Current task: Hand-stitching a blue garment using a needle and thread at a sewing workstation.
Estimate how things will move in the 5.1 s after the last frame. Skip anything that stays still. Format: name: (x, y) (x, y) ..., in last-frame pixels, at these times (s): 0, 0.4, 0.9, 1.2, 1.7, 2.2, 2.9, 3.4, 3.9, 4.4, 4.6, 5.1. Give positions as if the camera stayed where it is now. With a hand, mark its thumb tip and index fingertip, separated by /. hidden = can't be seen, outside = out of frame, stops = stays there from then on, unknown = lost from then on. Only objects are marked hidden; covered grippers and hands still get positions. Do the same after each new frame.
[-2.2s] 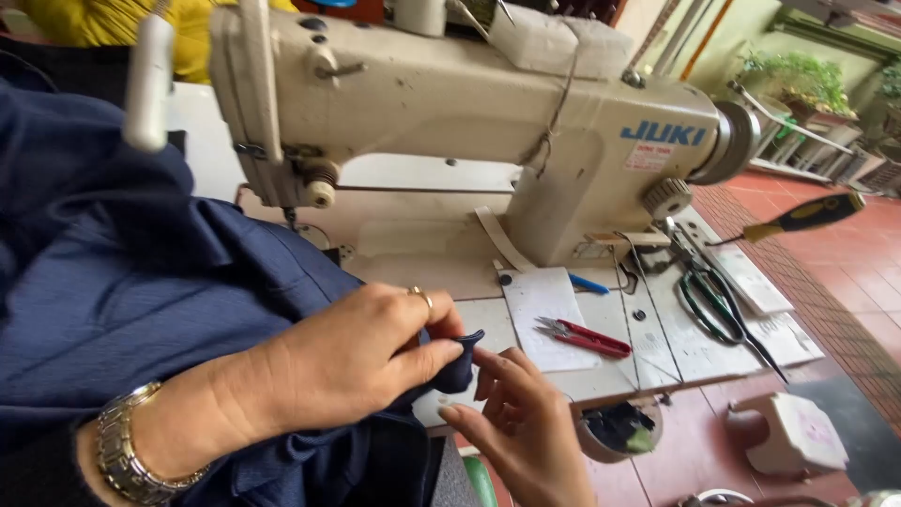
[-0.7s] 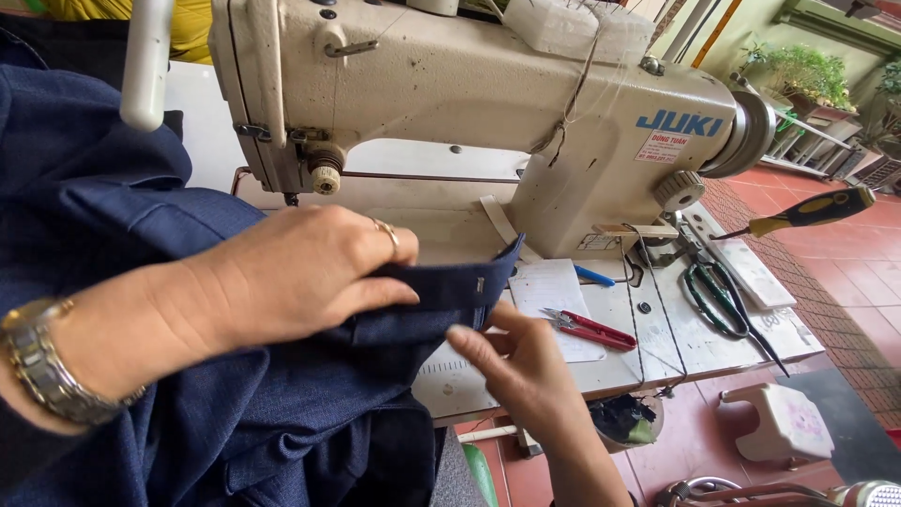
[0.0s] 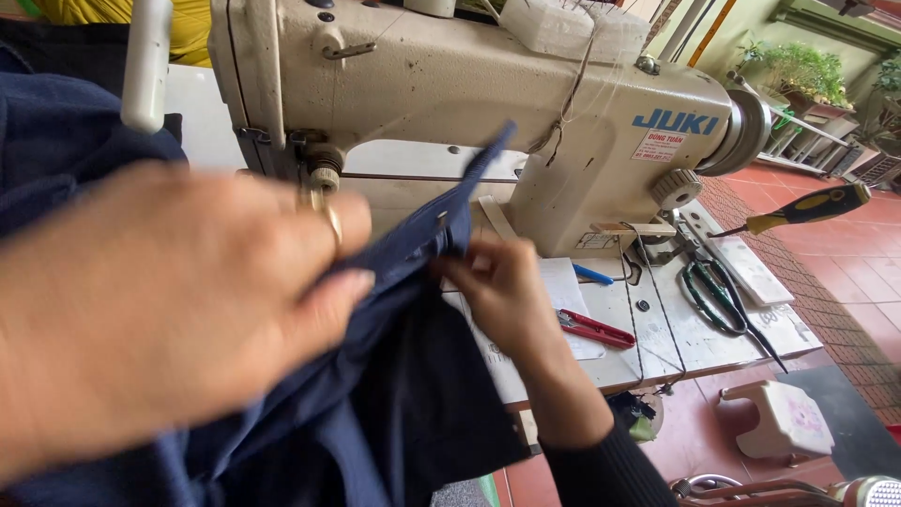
navy blue trousers: (317, 387) (253, 313) (262, 314) (272, 309) (274, 324) (274, 327) (271, 318) (275, 318) (273, 315) (286, 312) stops
left hand: (361, 289)/(349, 235) (398, 353)/(386, 376) (414, 374)/(391, 373) (461, 330)/(437, 340) (472, 350)/(459, 355) (445, 361)/(475, 365) (434, 286)/(421, 286) (453, 292)/(444, 297) (427, 290)/(428, 288) (434, 292)/(430, 293) stops
right hand: (431, 264)/(430, 268) (461, 249)/(458, 220) outside/(900, 12) outside (459, 361)/(464, 311) (460, 338)/(462, 308) (542, 348)/(512, 323) (531, 301)/(528, 269) (464, 310)/(466, 313) (475, 315)/(475, 317) (469, 315)/(461, 312) (467, 312)/(457, 309)

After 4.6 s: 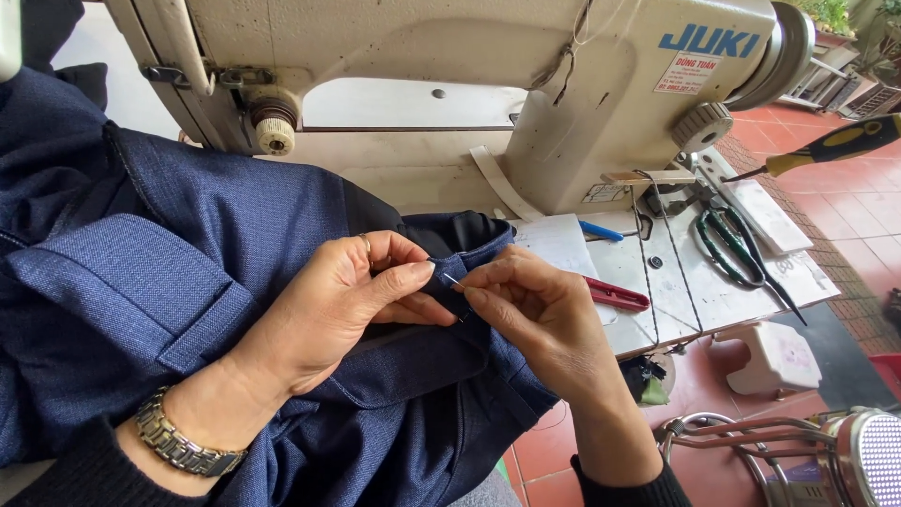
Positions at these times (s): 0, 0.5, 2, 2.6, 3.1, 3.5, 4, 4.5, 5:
left hand: (428, 269)/(428, 271) (427, 269)/(425, 272) (428, 275)/(420, 274) (428, 278)/(429, 281) (431, 280)/(436, 285) (433, 282)/(441, 294) (433, 280)/(441, 293) (431, 277)/(436, 284) (436, 281)/(444, 287)

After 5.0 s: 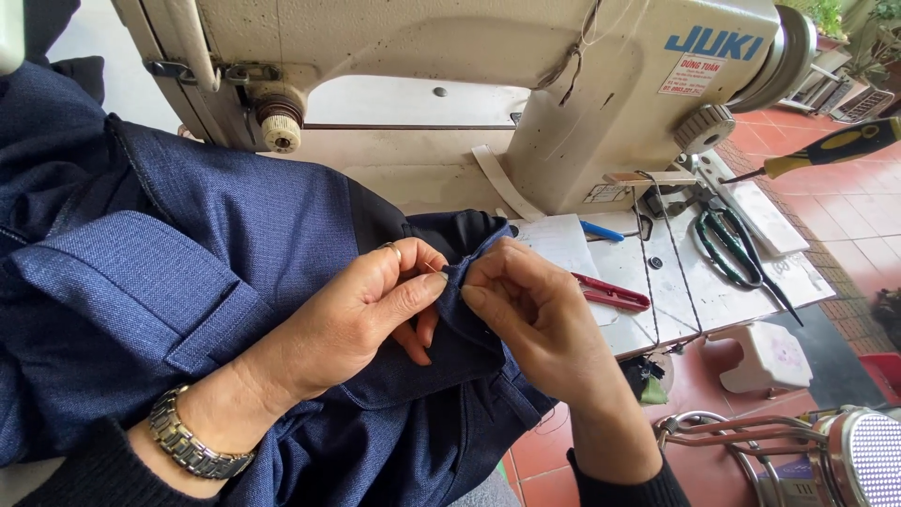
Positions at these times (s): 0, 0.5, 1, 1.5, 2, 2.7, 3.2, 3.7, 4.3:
navy blue trousers: (246, 303) (261, 311) (249, 323) (254, 322) (256, 323) (262, 323) (262, 325) (255, 326) (272, 322)
left hand: (442, 282)/(449, 288) (445, 300)/(428, 302) (454, 287)/(434, 304) (434, 277)/(417, 293) (433, 279)/(426, 290) (433, 278)/(418, 290) (435, 279)/(420, 293) (444, 287)/(424, 299) (432, 277)/(416, 290)
right hand: (465, 287)/(475, 305) (443, 290)/(421, 255) (475, 273)/(477, 291) (892, 265)/(892, 276) unknown

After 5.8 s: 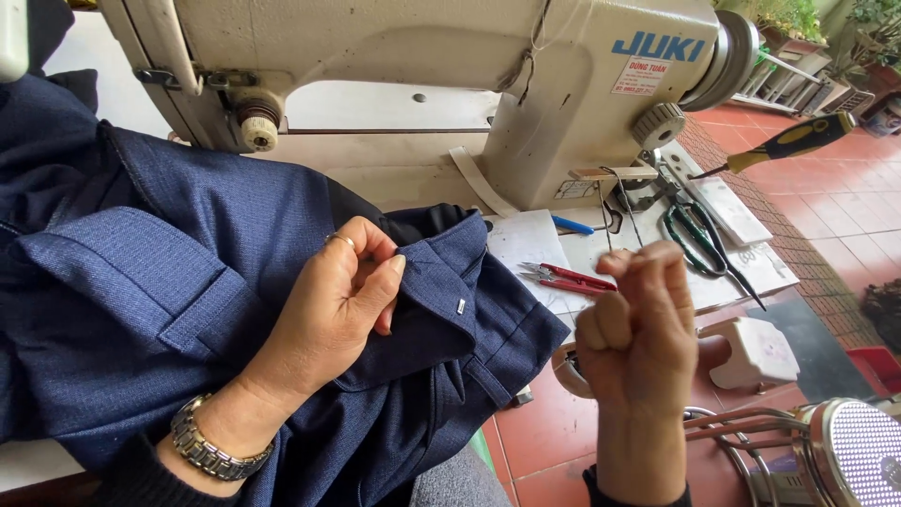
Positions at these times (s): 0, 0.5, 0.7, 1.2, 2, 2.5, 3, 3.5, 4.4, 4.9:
left hand: (403, 260)/(389, 276) (394, 258)/(381, 269) (400, 261)/(385, 275) (398, 258)/(384, 272) (402, 258)/(391, 273) (402, 263)/(402, 272) (407, 262)/(399, 267) (410, 264)/(410, 270) (409, 265)/(400, 276) (407, 258)/(400, 272)
right hand: (647, 269)/(642, 273) (846, 329)/(851, 361) (861, 336)/(863, 378) (744, 322)/(720, 323) (461, 246)/(453, 234) (491, 259)/(485, 250) (448, 284)/(442, 277) (452, 276)/(441, 275) (443, 277)/(434, 279) (443, 275)/(432, 280)

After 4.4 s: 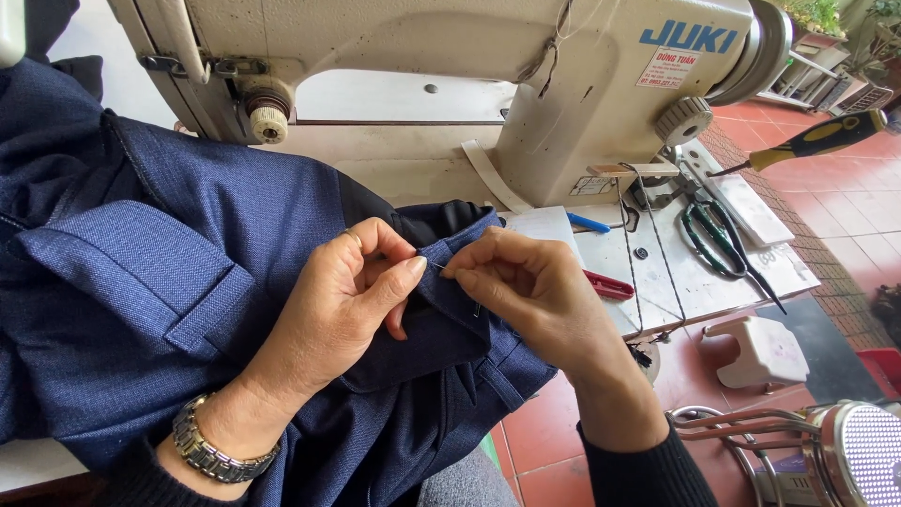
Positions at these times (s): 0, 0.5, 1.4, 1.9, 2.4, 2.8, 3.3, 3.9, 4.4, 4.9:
left hand: (421, 263)/(411, 275) (419, 256)/(412, 271) (421, 263)/(417, 274) (422, 269)/(428, 276) stops

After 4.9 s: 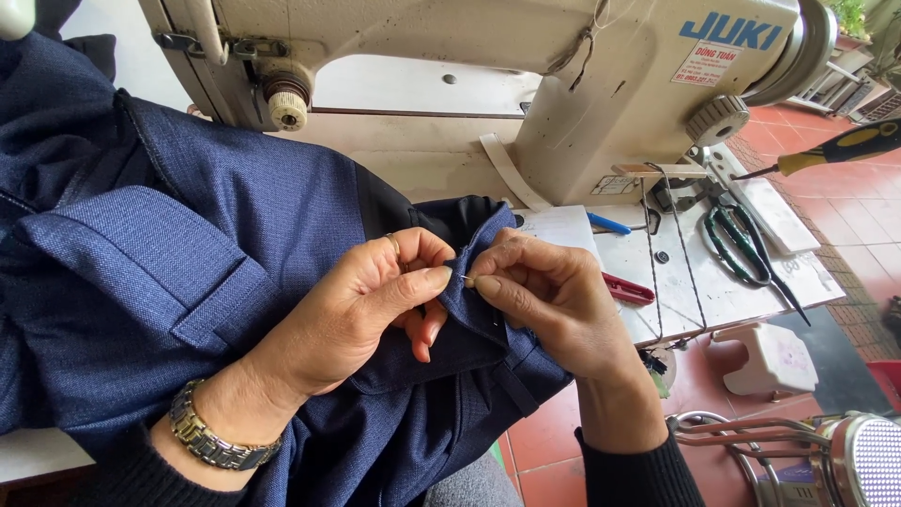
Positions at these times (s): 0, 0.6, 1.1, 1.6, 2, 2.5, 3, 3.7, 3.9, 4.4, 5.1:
left hand: (447, 273)/(453, 278) (445, 271)/(453, 281) (448, 274)/(455, 286) (449, 275)/(456, 287) (450, 274)/(453, 284) (451, 275)/(455, 285) (444, 268)/(445, 277) (435, 264)/(443, 261) (448, 276)/(455, 280) (466, 295)/(449, 298) (444, 275)/(430, 289)
right hand: (481, 282)/(476, 286) (481, 282)/(477, 285) (485, 286)/(475, 289) (482, 285)/(475, 287) (485, 285)/(475, 288) (473, 282)/(481, 292) (491, 283)/(502, 292) (486, 284)/(497, 298) (481, 283)/(494, 299) (473, 346)/(451, 300) (547, 214)/(552, 243)

